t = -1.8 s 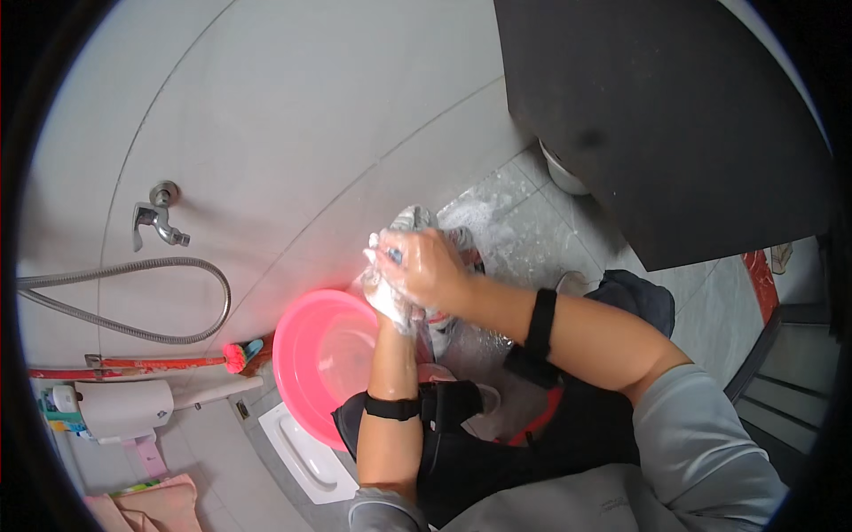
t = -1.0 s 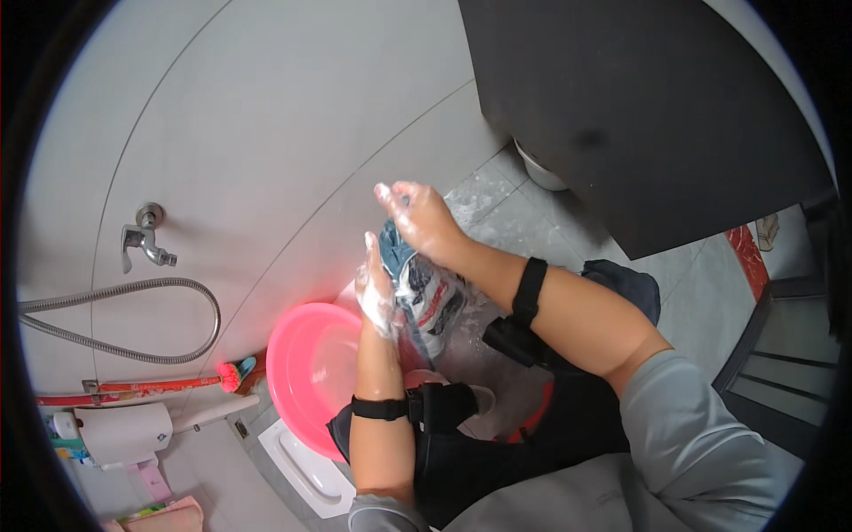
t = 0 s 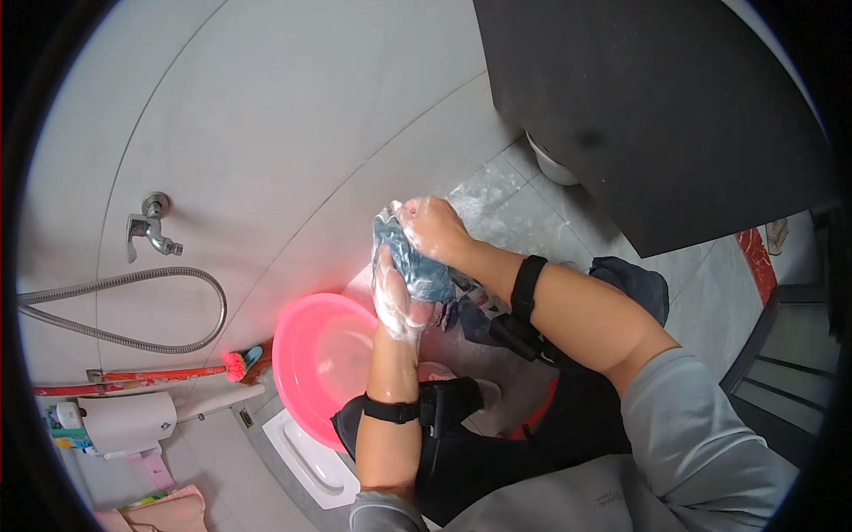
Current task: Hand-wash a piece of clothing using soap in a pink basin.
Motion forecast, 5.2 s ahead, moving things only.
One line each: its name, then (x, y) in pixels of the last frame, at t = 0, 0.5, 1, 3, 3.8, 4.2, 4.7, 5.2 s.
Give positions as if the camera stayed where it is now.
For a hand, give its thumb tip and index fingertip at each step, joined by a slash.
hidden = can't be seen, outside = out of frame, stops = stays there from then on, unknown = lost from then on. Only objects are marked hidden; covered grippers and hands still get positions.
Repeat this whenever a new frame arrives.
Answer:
blue and white printed shirt: (419, 269) (417, 237) (398, 254) (401, 251) (408, 247) (420, 263) (422, 272) (435, 259)
left hand: (377, 239)/(401, 222) (385, 247)/(400, 230) (364, 241)/(395, 233) (338, 250)/(376, 237) (374, 251)/(390, 234) (394, 252)/(408, 242) (383, 242)/(393, 228) (382, 256)/(402, 242)
right hand: (393, 215)/(401, 225) (379, 261)/(392, 266) (360, 279)/(373, 272) (359, 277)/(377, 278) (370, 277)/(385, 273) (386, 258)/(398, 258) (385, 217)/(401, 220) (387, 237)/(405, 241)

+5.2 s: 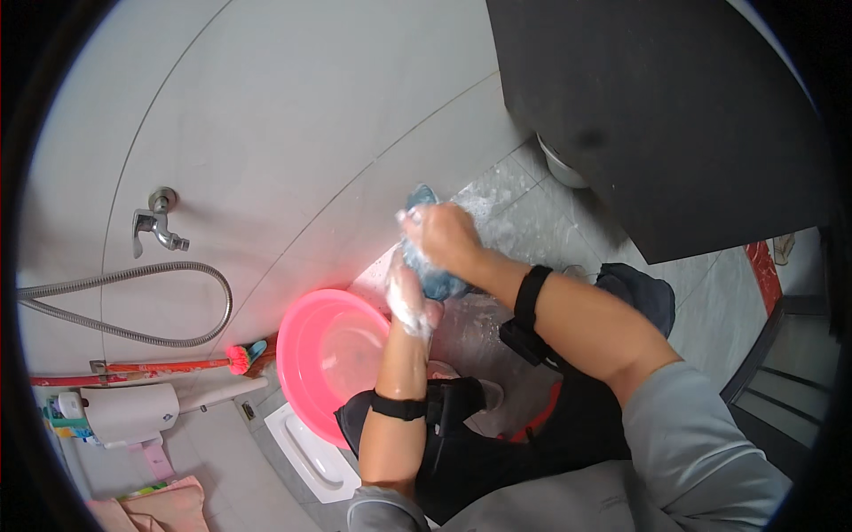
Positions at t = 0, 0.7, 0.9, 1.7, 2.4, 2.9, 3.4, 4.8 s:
blue and white printed shirt: (431, 263) (409, 275) (421, 256) (412, 270) (407, 245) (413, 273) (419, 272) (417, 257)
left hand: (377, 260)/(398, 246) (356, 250)/(373, 238) (386, 247)/(412, 240) (382, 252)/(404, 235) (405, 258)/(414, 243) (388, 268)/(401, 244) (367, 262)/(390, 234) (364, 249)/(367, 234)
right hand: (382, 242)/(400, 245) (369, 251)/(383, 242) (373, 263)/(388, 261) (375, 254)/(390, 254) (378, 270)/(391, 266) (381, 266)/(392, 261) (381, 239)/(396, 227) (377, 203)/(386, 199)

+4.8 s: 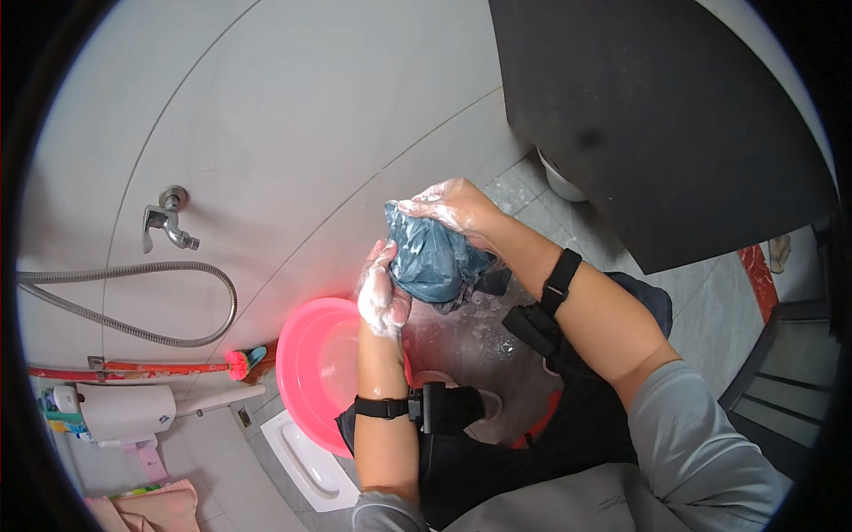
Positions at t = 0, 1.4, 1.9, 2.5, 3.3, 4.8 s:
blue and white printed shirt: (434, 261) (388, 272) (416, 235) (407, 246) (402, 252) (426, 274)
left hand: (383, 251)/(386, 237) (378, 254)/(397, 240) (371, 237)/(413, 222) (381, 265)/(404, 249) (394, 266)/(393, 245) (379, 229)/(398, 218)
right hand: (401, 206)/(407, 204) (394, 255)/(411, 263) (411, 203)/(426, 195) (398, 267)/(407, 264) (455, 193)/(462, 183) (396, 219)/(415, 216)

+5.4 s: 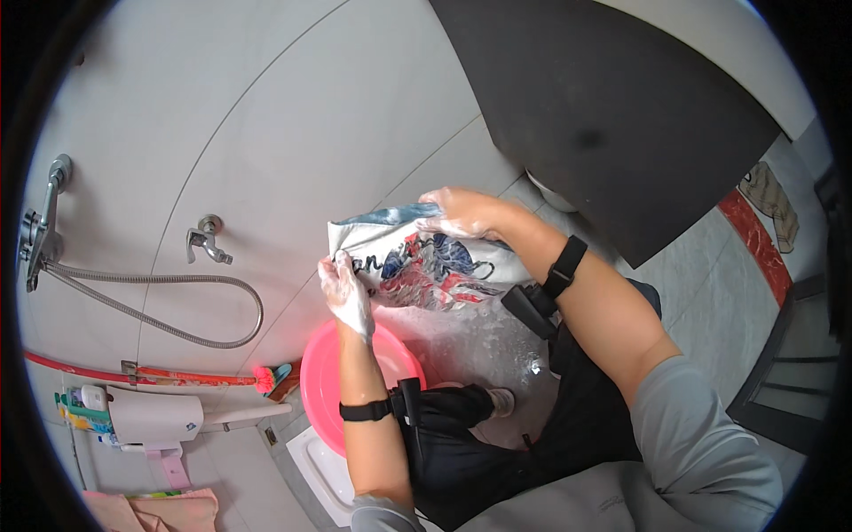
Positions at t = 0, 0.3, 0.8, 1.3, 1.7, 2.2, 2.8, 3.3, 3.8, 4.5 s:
blue and white printed shirt: (423, 262) (431, 276) (428, 271) (424, 278) (441, 272) (439, 283) (414, 281) (422, 245) (427, 255) (410, 260)
left hand: (342, 252)/(344, 253) (381, 244)/(392, 235) (378, 254)/(394, 245) (358, 249)/(380, 238) (375, 252)/(393, 238) (368, 263)/(386, 252) (337, 257)/(352, 248) (397, 250)/(399, 245) (377, 247)/(386, 234) (346, 256)/(360, 236)
right hand: (420, 230)/(423, 211) (382, 261)/(392, 244) (375, 262)/(394, 256) (392, 217)/(389, 210) (383, 258)/(387, 250) (376, 257)/(391, 255) (392, 259)/(392, 236) (398, 200)/(397, 181) (402, 205)/(422, 176) (428, 242)/(454, 205)

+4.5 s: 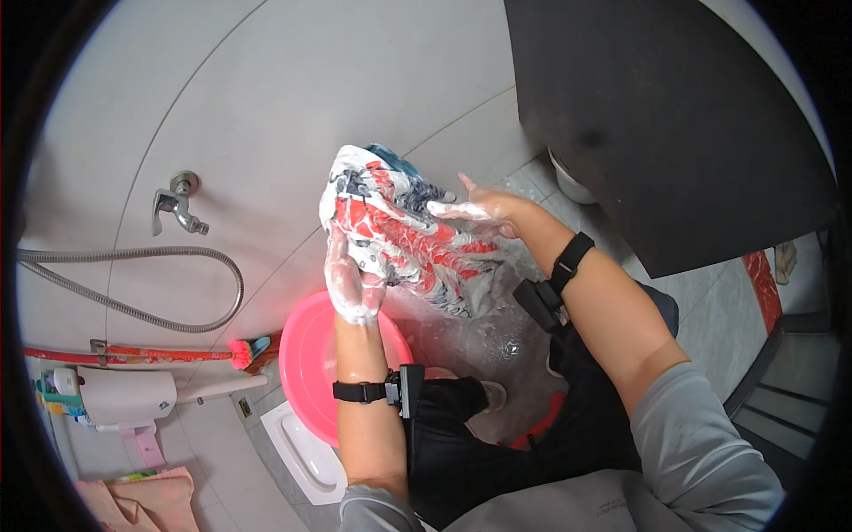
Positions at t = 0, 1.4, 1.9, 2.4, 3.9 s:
blue and white printed shirt: (406, 237) (444, 243) (450, 258) (430, 243) (417, 243)
left hand: (335, 228)/(351, 206) (394, 225)/(414, 218) (415, 251)/(420, 230) (389, 251)/(413, 232) (379, 235)/(407, 222)
right hand: (429, 218)/(458, 179) (389, 250)/(395, 251) (406, 212)/(413, 219) (384, 233)/(395, 237) (405, 215)/(417, 220)

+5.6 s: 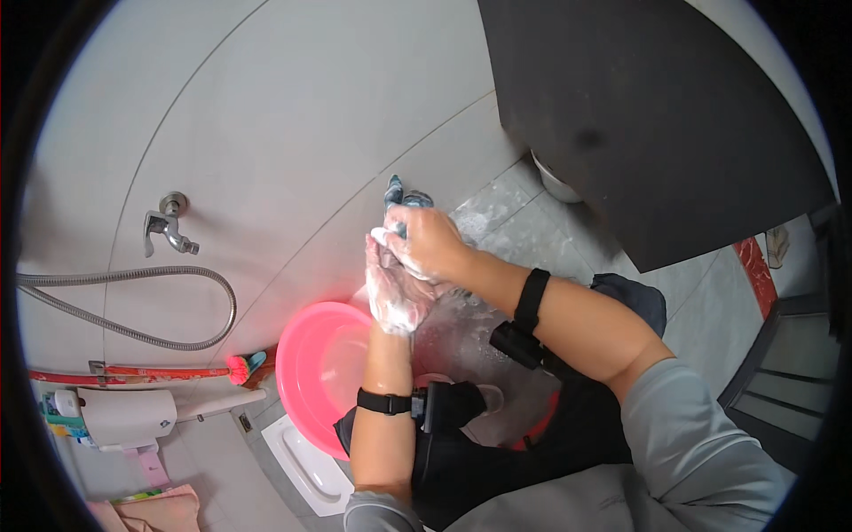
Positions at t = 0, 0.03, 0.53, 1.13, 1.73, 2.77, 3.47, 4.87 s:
blue and white printed shirt: (409, 219) (404, 219) (391, 240) (398, 230) (384, 253) (397, 266) (382, 257) (407, 268)
left hand: (379, 244)/(406, 230) (383, 243)/(409, 229) (401, 263)/(398, 255) (360, 239)/(395, 223) (394, 261)/(393, 253) (405, 258)/(407, 245) (394, 253)/(380, 239) (378, 261)/(386, 256)
right hand: (381, 241)/(389, 237) (379, 243)/(388, 239) (368, 273)/(378, 272) (391, 266)/(388, 240) (364, 274)/(377, 257) (388, 259)/(395, 256) (399, 230)/(438, 230) (400, 226)/(417, 231)

